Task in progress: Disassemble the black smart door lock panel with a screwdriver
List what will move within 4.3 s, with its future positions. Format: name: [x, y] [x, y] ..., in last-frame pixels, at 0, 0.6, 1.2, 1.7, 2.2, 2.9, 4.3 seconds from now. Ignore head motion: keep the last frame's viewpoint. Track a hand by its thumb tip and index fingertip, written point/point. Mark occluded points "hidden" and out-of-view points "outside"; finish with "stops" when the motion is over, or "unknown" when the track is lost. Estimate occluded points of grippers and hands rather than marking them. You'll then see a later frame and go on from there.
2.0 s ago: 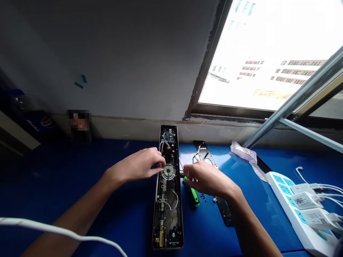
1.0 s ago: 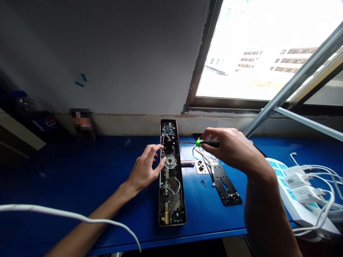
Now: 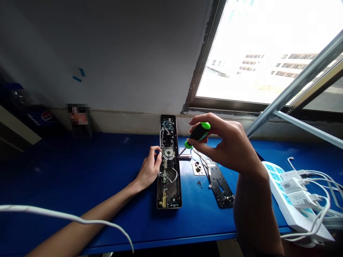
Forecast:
green and black screwdriver: [196, 135] [184, 136] [174, 138] [181, 142] stops
left hand: [162, 155]/[161, 153] [163, 168]/[165, 162] [162, 167]/[165, 159] [165, 169]/[165, 157] stops
right hand: [191, 143]/[189, 127] [179, 143]/[177, 127] [170, 144]/[167, 131] [170, 144]/[179, 141] [172, 145]/[163, 133] [172, 149]/[166, 134] [176, 145]/[163, 129]

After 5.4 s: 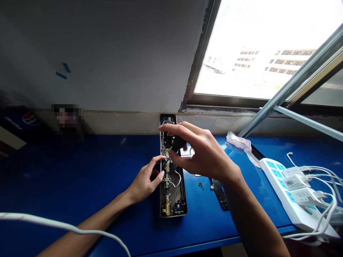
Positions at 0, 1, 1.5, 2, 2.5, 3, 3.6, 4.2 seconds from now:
green and black screwdriver: [177, 143] [202, 140] [226, 150] [228, 148] [209, 135] [180, 143] [172, 153] [170, 151]
left hand: [165, 172]/[166, 158] [167, 171]/[170, 169] [198, 175]/[199, 179] [196, 180]/[196, 181] [171, 169]/[177, 158] [163, 170]/[168, 161] [157, 164]/[159, 166] [158, 164]/[162, 163]
right hand: [174, 148]/[161, 129] [196, 145]/[185, 132] [221, 153]/[209, 144] [223, 152]/[213, 143] [204, 138]/[196, 129] [176, 146]/[168, 135] [157, 156]/[152, 137] [168, 155]/[154, 143]

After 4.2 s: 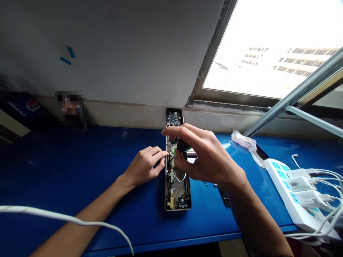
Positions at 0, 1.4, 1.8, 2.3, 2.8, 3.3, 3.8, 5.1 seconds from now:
green and black screwdriver: [181, 146] [181, 147] [182, 145] [182, 145] [188, 138] [217, 138] [232, 144] [218, 142]
left hand: [163, 158]/[167, 158] [164, 160]/[168, 158] [164, 159]/[168, 158] [164, 159]/[168, 158] [166, 161]/[170, 158] [177, 165]/[181, 164] [197, 167]/[196, 175] [176, 163]/[184, 154]
right hand: [178, 150]/[164, 137] [176, 151]/[166, 136] [177, 149]/[167, 135] [177, 148]/[165, 134] [188, 144]/[175, 126] [215, 146]/[201, 127] [231, 152]/[216, 138] [214, 146]/[208, 140]

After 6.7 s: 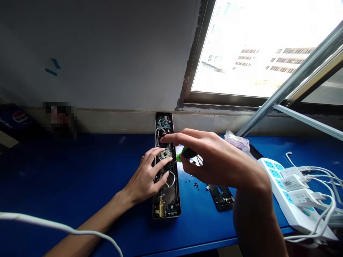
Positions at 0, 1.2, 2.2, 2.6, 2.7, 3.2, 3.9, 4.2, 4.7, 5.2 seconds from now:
green and black screwdriver: [186, 153] [185, 150] [185, 149] [185, 149] [185, 149] [184, 149] [192, 139] [195, 139] [220, 145] [226, 145]
left hand: [165, 172]/[172, 159] [164, 171]/[170, 159] [165, 171]/[170, 158] [165, 171]/[171, 158] [164, 171]/[170, 159] [164, 171]/[171, 158] [166, 170]/[169, 160] [163, 168]/[167, 166] [191, 171]/[187, 180] [187, 178]/[186, 182]
right hand: [182, 156]/[164, 141] [178, 156]/[169, 142] [181, 157]/[166, 143] [181, 157]/[168, 142] [178, 156]/[171, 146] [178, 152]/[169, 142] [191, 143]/[178, 127] [194, 144]/[180, 128] [217, 148]/[201, 134] [224, 148]/[208, 134]

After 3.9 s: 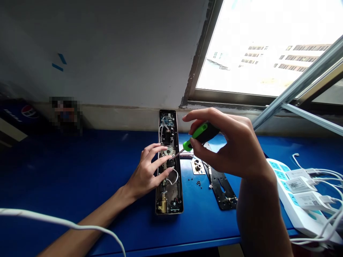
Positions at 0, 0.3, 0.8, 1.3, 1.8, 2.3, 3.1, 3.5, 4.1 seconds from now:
green and black screwdriver: hidden hidden [278, 143] hidden hidden hidden [260, 143] [192, 133] [182, 169]
left hand: [169, 167]/[173, 157] [167, 165]/[171, 163] [194, 169]/[190, 178] [190, 176]/[188, 180] [188, 171]/[188, 179] [191, 169]/[192, 176] [174, 173]/[182, 165] [159, 161]/[162, 148] [157, 155]/[155, 141]
right hand: [197, 140]/[184, 123] [200, 141]/[186, 124] [223, 146]/[207, 131] [230, 147]/[214, 132] [227, 147]/[212, 135] [226, 148]/[211, 134] [206, 149]/[195, 135] [191, 138]/[192, 137] [181, 164]/[177, 162]

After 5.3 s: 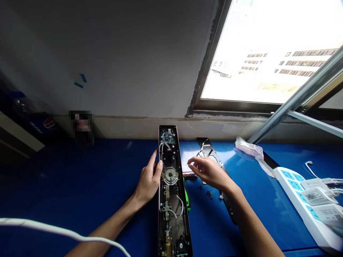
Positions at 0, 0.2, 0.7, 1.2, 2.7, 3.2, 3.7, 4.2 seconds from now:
thin white lock cable: [160, 181] [160, 181] [160, 181] [160, 181] [160, 175] [159, 174] [155, 177] [157, 181]
left hand: [162, 161]/[159, 149] [163, 162]/[159, 149] [164, 161]/[159, 145] [161, 144]/[165, 136] [160, 142]/[162, 134] [164, 148]/[160, 136] [158, 147]/[158, 145] [160, 146]/[159, 141]
right hand: [190, 166]/[188, 168] [185, 169]/[181, 166] [185, 177]/[183, 176] [186, 148]/[183, 147] [163, 142]/[161, 146] [163, 141]/[160, 139] [166, 145]/[161, 143] [165, 149]/[160, 151]

